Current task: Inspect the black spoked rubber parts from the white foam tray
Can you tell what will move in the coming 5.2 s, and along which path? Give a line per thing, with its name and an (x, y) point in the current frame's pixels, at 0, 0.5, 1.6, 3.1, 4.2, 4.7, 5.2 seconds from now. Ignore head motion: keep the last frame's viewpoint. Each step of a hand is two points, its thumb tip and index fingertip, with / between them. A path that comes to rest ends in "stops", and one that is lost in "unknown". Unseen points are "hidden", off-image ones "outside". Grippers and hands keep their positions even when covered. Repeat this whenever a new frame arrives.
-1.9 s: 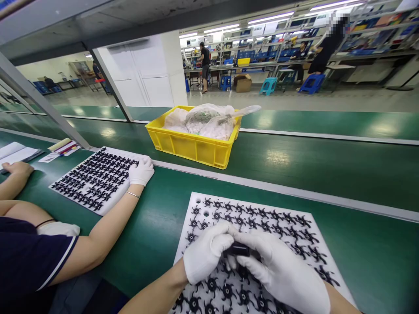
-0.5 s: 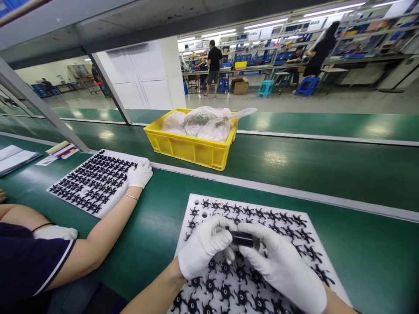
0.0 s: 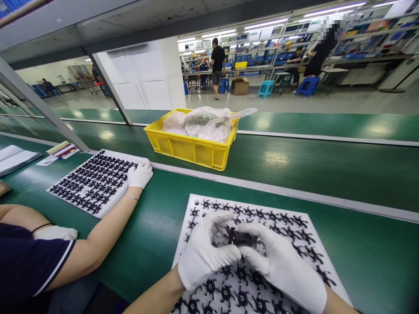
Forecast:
black spoked rubber part: (240, 238) (240, 246) (202, 212) stops
black spoked rubber part: (215, 217) (215, 217) (215, 217) (215, 217) (215, 217) (211, 212) (229, 219)
left hand: (242, 251)/(228, 216) (247, 261)/(240, 221) (201, 214)/(208, 204) (196, 214)/(209, 206) (213, 220)/(209, 213) (213, 221)/(210, 213) (219, 221)/(217, 216)
right hand: (241, 243)/(235, 230) (239, 250)/(228, 229) (245, 225)/(236, 219) (245, 227)/(236, 221) (300, 288)/(282, 256) (316, 313)/(300, 273) (313, 299)/(285, 259)

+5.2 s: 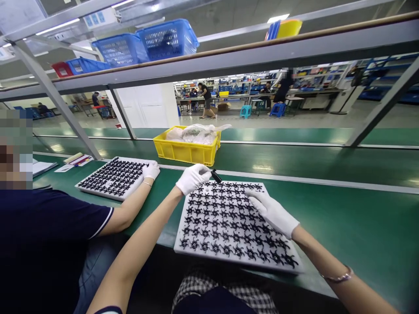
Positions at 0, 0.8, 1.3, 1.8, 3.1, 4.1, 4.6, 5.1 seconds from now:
black spoked rubber part: (215, 176) (225, 184) (223, 189) (226, 193) (223, 190) (220, 190) (209, 182) (209, 185)
left hand: (210, 174)/(209, 175) (220, 179)/(219, 184) (219, 181)/(220, 187) (225, 195)/(222, 190) (224, 196)/(219, 177) (224, 194)/(217, 171) (213, 185)/(213, 173) (210, 185)/(212, 178)
right hand: (251, 198)/(244, 193) (224, 185)/(221, 179) (222, 192)/(219, 186) (227, 181)/(226, 189) (222, 189)/(222, 189) (223, 193)/(214, 183) (225, 194)/(221, 188) (224, 198)/(225, 194)

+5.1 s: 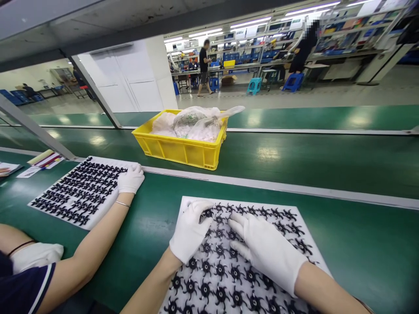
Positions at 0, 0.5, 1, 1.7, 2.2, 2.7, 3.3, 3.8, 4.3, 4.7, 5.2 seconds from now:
black spoked rubber part: (219, 219) (219, 219) (219, 219) (219, 219) (219, 219) (219, 219) (219, 219) (219, 220) (220, 217) (241, 220) (243, 229)
left hand: (209, 216)/(213, 204) (205, 216)/(212, 205) (195, 215)/(210, 205) (197, 218)/(211, 207) (203, 217)/(213, 208) (216, 222)/(214, 218) (214, 220)/(212, 218) (216, 218)/(212, 222) (214, 210)/(212, 215) (231, 215)/(231, 217) (239, 229)/(238, 228)
right hand: (232, 239)/(234, 230) (232, 239)/(234, 230) (233, 239)/(234, 230) (232, 240)/(234, 232) (233, 241)/(234, 230) (250, 234)/(249, 225) (250, 236)/(252, 230) (248, 236)/(250, 228) (248, 235)/(242, 221) (250, 226)/(240, 212) (247, 236)/(240, 219)

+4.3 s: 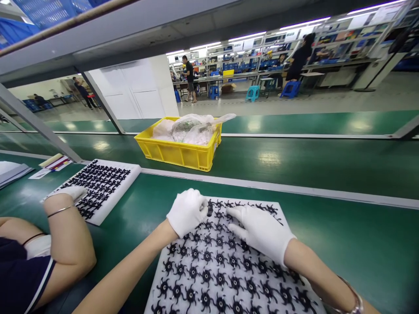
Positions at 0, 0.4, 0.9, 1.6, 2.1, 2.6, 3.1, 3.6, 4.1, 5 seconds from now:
black spoked rubber part: (209, 209) (223, 209) (225, 216) (223, 220) (223, 217) (219, 225) (218, 224) (217, 223) (206, 205) (209, 211)
left hand: (203, 203)/(201, 207) (214, 203)/(214, 206) (219, 214)/(220, 215) (220, 224)/(218, 205) (218, 221)/(217, 204) (225, 236)/(223, 200) (226, 238)/(221, 199) (226, 235)/(221, 199) (210, 210)/(207, 193) (207, 211)/(216, 204)
right hand: (231, 223)/(227, 213) (229, 212)/(223, 202) (226, 220)/(221, 207) (221, 221)/(219, 211) (223, 220)/(220, 209) (217, 228)/(209, 213) (217, 231)/(209, 211) (215, 234)/(209, 213) (228, 214)/(225, 206) (230, 213)/(225, 206)

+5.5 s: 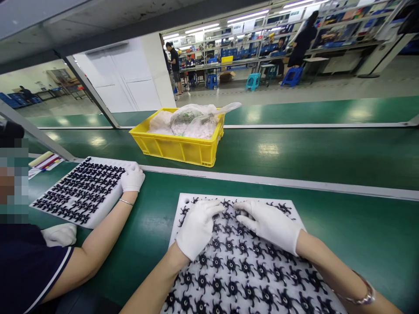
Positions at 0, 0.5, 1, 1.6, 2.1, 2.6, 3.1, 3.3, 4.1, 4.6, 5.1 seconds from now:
black spoked rubber part: (227, 215) (227, 215) (227, 215) (227, 215) (227, 215) (227, 215) (225, 211) (226, 212) (230, 205) (232, 210) (231, 213)
left hand: (210, 214)/(226, 207) (206, 212)/(223, 206) (208, 216)/(224, 206) (208, 215)/(222, 207) (217, 233)/(226, 223) (222, 226)/(222, 217) (227, 218)/(219, 213) (227, 219)/(219, 217) (222, 205)/(225, 200) (224, 211)/(226, 211) (223, 213)/(226, 216)
right hand: (240, 216)/(233, 207) (240, 215)/(233, 208) (239, 215)/(233, 208) (252, 212)/(242, 207) (292, 235)/(279, 214) (293, 236)/(280, 215) (295, 234)/(282, 214) (294, 233)/(282, 214) (238, 204)/(226, 201) (231, 214)/(225, 205) (230, 218)/(224, 208)

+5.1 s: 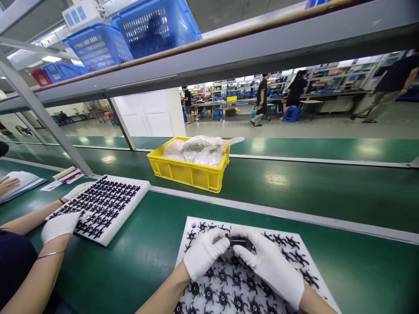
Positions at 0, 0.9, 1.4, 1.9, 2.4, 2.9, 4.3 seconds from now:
black spoked rubber part: (237, 241) (239, 245) (237, 249) (237, 249) (240, 259) (239, 268) (238, 267)
left hand: (229, 239)/(232, 244) (235, 256)/(233, 238) (233, 255)/(229, 243) (229, 251)/(234, 238) (242, 279)/(236, 267) (242, 286)/(235, 271) (249, 287)/(236, 273)
right hand: (236, 245)/(231, 235) (240, 251)/(238, 236) (238, 255)/(236, 240) (241, 255)/(237, 240) (238, 266)/(238, 252) (246, 256)/(259, 275) (240, 258)/(248, 269)

